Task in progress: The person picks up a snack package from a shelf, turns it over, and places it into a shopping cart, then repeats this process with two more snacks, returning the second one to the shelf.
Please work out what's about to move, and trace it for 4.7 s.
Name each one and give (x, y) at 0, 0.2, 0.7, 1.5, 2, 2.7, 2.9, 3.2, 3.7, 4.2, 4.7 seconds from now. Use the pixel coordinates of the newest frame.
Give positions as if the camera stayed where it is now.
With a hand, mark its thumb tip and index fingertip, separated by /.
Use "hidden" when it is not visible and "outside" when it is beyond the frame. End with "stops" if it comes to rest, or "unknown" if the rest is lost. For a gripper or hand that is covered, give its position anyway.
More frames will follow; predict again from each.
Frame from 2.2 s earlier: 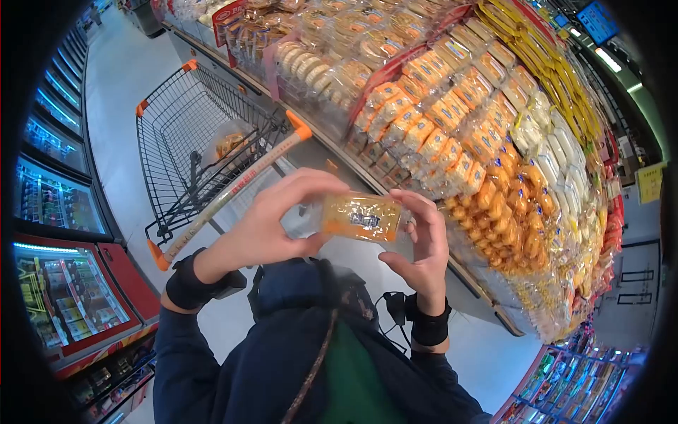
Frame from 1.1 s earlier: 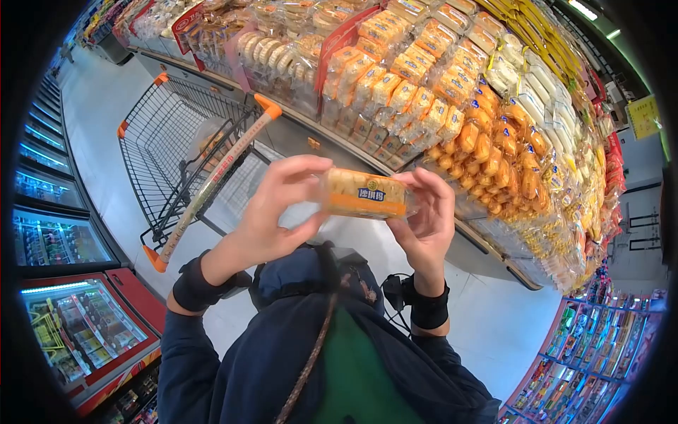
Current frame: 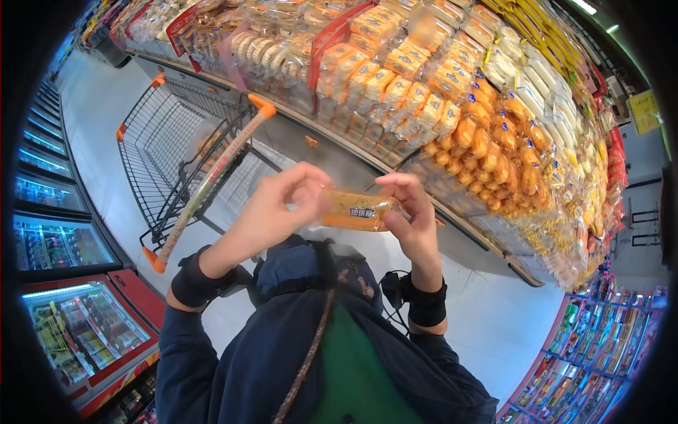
orange wrapped snack cake: (355, 210) (357, 211) (356, 182) (350, 119) (405, 59) (422, 46) stops
left hand: (325, 202)/(327, 186) (332, 201)/(331, 189) (324, 196)/(329, 150) (335, 126)/(345, 97) (401, 64)/(415, 36) (416, 47)/(428, 35) (421, 47)/(430, 38) (419, 43)/(431, 36) (417, 45)/(431, 37) (386, 15)/(391, 1) (294, 92)/(293, 74)
right hand: (373, 219)/(381, 179) (376, 216)/(384, 183) (372, 206)/(384, 159) (365, 132)/(371, 101) (437, 109)/(452, 80) (469, 117)/(471, 91) (470, 118)/(473, 93) (468, 117)/(470, 94) (461, 115)/(461, 93) (452, 109)/(449, 92) (391, 94)/(382, 79)

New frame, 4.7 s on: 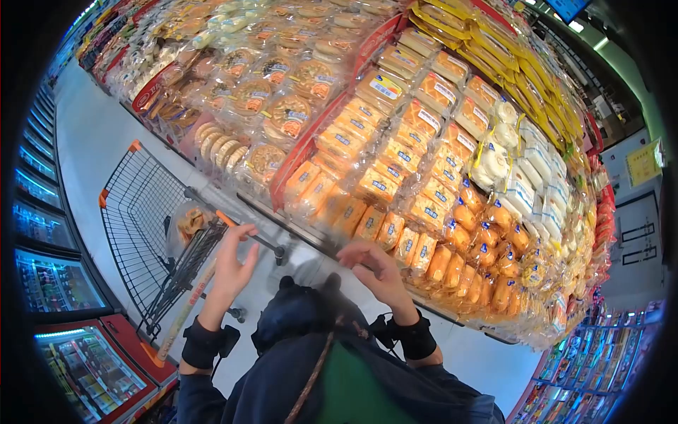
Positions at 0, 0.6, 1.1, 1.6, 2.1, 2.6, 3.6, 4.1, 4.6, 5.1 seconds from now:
left hand: (255, 248)/(252, 227) (250, 242)/(248, 223) (272, 261)/(270, 243) (276, 315)/(271, 300) (222, 352)/(211, 340) (156, 350)/(146, 338) (119, 305)/(112, 295) (117, 267)/(113, 256) (121, 272)/(117, 261) (118, 289)/(113, 276)
right hand: (354, 270)/(345, 252) (305, 280)/(299, 265) (339, 302)/(334, 288) (355, 329)/(350, 319) (298, 344)/(289, 336) (202, 340)/(194, 334) (177, 240)/(180, 238) (197, 237)/(197, 234) (196, 236)/(196, 232) (190, 238)/(188, 233)

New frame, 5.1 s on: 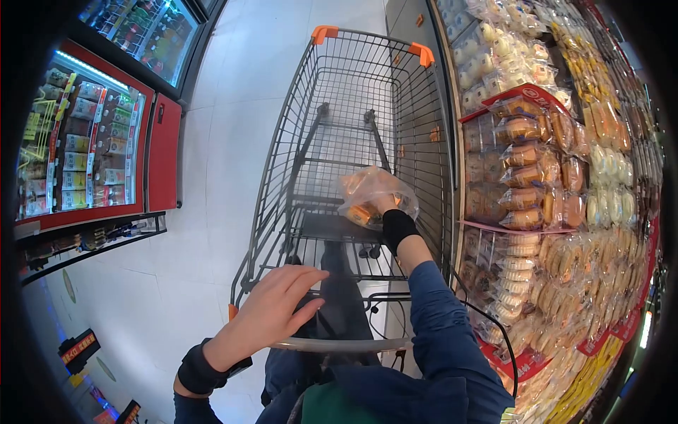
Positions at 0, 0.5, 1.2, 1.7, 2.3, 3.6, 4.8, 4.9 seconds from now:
orange wrapped snack cake: (373, 193) (377, 209) outside outside outside outside (489, 422) (500, 420)
left hand: (319, 304)/(325, 274) (264, 356)/(264, 337) outside outside outside outside outside outside
right hand: (363, 199)/(364, 190) (381, 226)/(392, 210) outside outside outside outside outside outside

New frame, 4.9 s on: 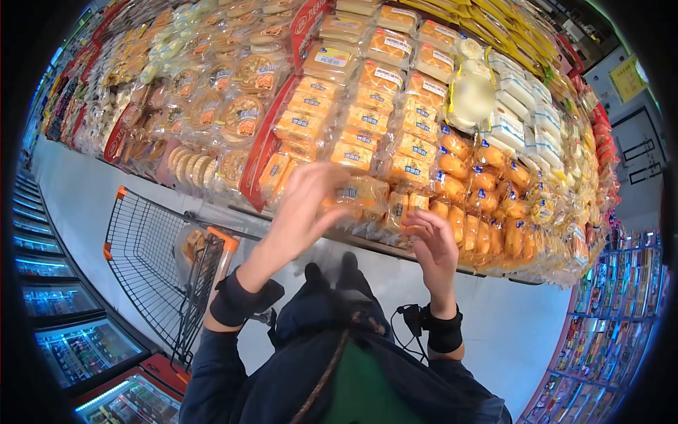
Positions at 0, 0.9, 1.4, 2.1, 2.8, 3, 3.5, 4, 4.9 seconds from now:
orange wrapped snack cake: (355, 195) (360, 140) (360, 140) (356, 139) (358, 143) (360, 145) (391, 189) (389, 203) (390, 220)
left hand: (340, 211)/(343, 176) (350, 148)/(366, 127) (358, 156)/(368, 132) (409, 178)/(425, 163) (346, 142)/(358, 132) (343, 159)/(358, 132) (380, 207)/(388, 167) (392, 203)/(397, 183) (398, 194)/(396, 192)
right hand: (411, 245)/(417, 213) (426, 225)/(424, 203) (426, 221)/(422, 204) (439, 218)/(435, 205) (433, 216)/(430, 202) (434, 214)/(431, 200) (423, 196)/(428, 187) (412, 204)/(418, 198) (412, 206)/(418, 199)

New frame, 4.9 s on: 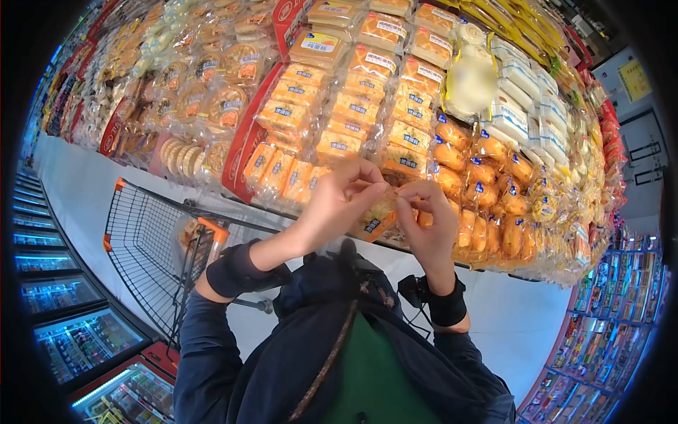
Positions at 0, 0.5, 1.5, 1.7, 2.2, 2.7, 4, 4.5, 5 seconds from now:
orange wrapped snack cake: (373, 215) (377, 220) (374, 201) (346, 140) (345, 132) (340, 145) stops
wire shopping cart with orange corners: (159, 252) (159, 252) (159, 252) (159, 252) (159, 252) (159, 252) (159, 252) (159, 252) (165, 274)
left hand: (380, 188)/(379, 186) (386, 202)/(388, 191) (359, 215)/(376, 181) (338, 160)/(350, 129) (336, 146)/(349, 120) (326, 146)/(334, 111) (261, 238)/(256, 216) (197, 272)/(192, 264) (196, 310)/(198, 311)
right hand: (396, 201)/(402, 194) (396, 203)/(398, 202) (415, 197)/(414, 191) (424, 204)/(422, 190) (420, 209)/(416, 199) (426, 210)/(423, 197) (349, 251)/(345, 242) (376, 263)/(371, 255) (397, 278)/(392, 274)

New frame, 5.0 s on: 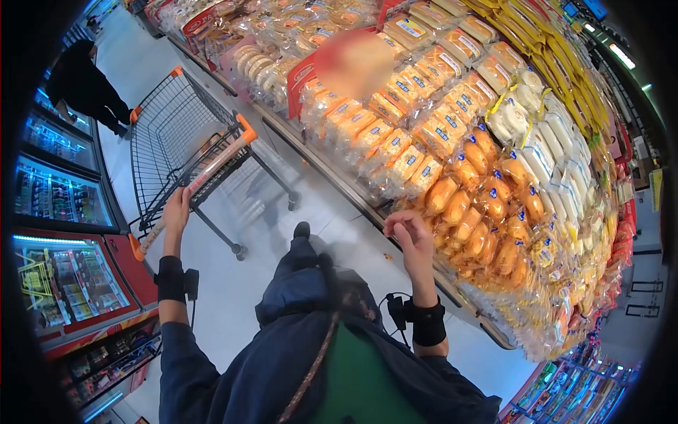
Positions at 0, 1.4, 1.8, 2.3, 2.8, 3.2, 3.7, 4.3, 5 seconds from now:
orange wrapped snack cake: hidden hidden hidden hidden hidden hidden (225, 178) (194, 168) (129, 192)
wire shopping cart with orange corners: (180, 143) (188, 173) stops
left hand: (186, 189)/(185, 193) (209, 239)/(204, 231) (169, 235)/(164, 221) (112, 211)/(107, 202) (122, 211)/(120, 205) (133, 210)/(131, 201) (140, 207)/(138, 198) (130, 202)/(128, 192) (134, 223)/(114, 194)
right hand: (393, 225)/(391, 219) (211, 224)/(208, 219) (184, 200)/(183, 198) (173, 167)/(174, 166) (204, 178)/(206, 174) (228, 184)/(225, 181) (228, 184)/(224, 181) (199, 173)/(189, 171) (134, 202)/(128, 173)

